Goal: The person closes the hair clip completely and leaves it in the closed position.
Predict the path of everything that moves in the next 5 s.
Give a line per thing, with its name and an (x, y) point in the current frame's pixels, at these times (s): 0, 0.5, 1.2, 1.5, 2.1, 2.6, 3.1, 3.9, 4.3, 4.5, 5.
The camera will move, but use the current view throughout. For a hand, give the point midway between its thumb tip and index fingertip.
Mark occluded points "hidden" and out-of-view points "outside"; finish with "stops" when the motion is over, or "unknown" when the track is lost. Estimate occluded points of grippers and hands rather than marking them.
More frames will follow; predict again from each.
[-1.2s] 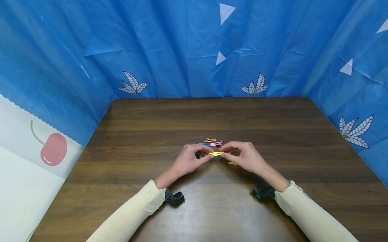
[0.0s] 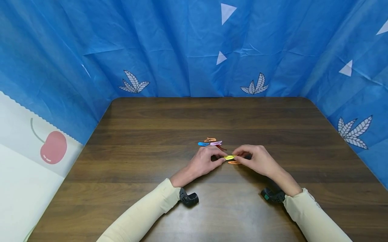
left hand: (227, 160) (229, 161) (230, 162) (230, 162) (230, 161) (230, 161) (229, 157) (213, 150) (208, 152) stops
right hand: (234, 159) (236, 160) (237, 160) (237, 160) (237, 159) (236, 159) (232, 156) (224, 150) (220, 150) (221, 149) (220, 152)

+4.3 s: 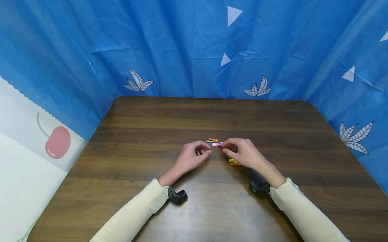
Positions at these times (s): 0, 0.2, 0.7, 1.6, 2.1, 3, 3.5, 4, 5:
red hair clip: (221, 148) (221, 148) (221, 148) (222, 150) (218, 151) (215, 154) (215, 155) (214, 158) (211, 162)
left hand: (210, 152) (209, 151) (210, 152) (211, 153) (212, 153) (212, 153) (212, 155) (210, 160) (208, 164)
right hand: (223, 150) (224, 149) (223, 152) (223, 153) (220, 154) (214, 157) (215, 157) (214, 160) (213, 165)

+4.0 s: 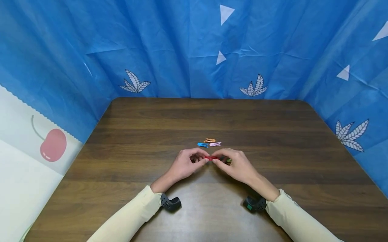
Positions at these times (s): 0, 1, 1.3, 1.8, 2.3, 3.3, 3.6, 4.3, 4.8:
red hair clip: (211, 158) (209, 163) (209, 164) (209, 165) (208, 165) (208, 163) (208, 163) (210, 164) (212, 163)
right hand: (212, 160) (211, 165) (211, 167) (211, 167) (211, 168) (211, 165) (211, 165) (213, 165) (218, 166)

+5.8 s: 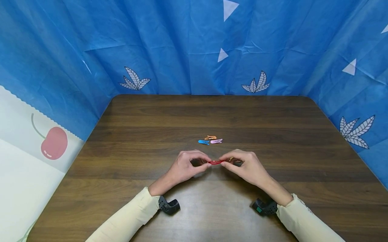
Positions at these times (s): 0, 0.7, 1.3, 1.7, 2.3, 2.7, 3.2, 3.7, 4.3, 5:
red hair clip: (216, 163) (221, 165) (228, 166) (232, 166) stops
left hand: (211, 165) (218, 168) (223, 170) (228, 169) (230, 168) (230, 169) (231, 168) (231, 168) (229, 166) (223, 161)
right hand: (221, 164) (228, 166) (234, 168) (237, 168) (239, 167) (241, 166) (241, 166) (241, 166) (239, 164) (234, 160)

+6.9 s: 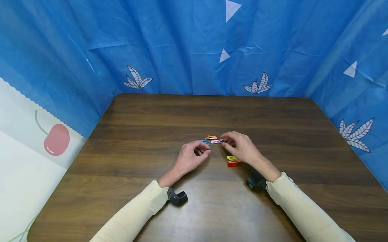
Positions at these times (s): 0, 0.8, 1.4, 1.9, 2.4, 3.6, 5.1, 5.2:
pink hair clip: (216, 141) (216, 143) (216, 146) (213, 148) (212, 150) (212, 157) (214, 165) (213, 165)
left hand: (209, 152) (210, 152) (210, 151) (209, 151) (209, 151) (209, 157) (211, 167) (211, 167)
right hand: (221, 142) (221, 145) (221, 146) (218, 147) (217, 149) (216, 158) (217, 166) (217, 166)

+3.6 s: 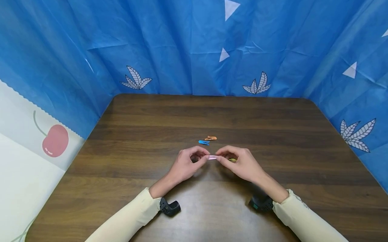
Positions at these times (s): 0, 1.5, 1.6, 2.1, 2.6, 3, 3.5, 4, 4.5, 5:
pink hair clip: (212, 157) (213, 165) (213, 165) (212, 166) stops
left hand: (209, 158) (210, 168) stops
right hand: (216, 159) (216, 167) (216, 167) (216, 168) (216, 168) (216, 169) stops

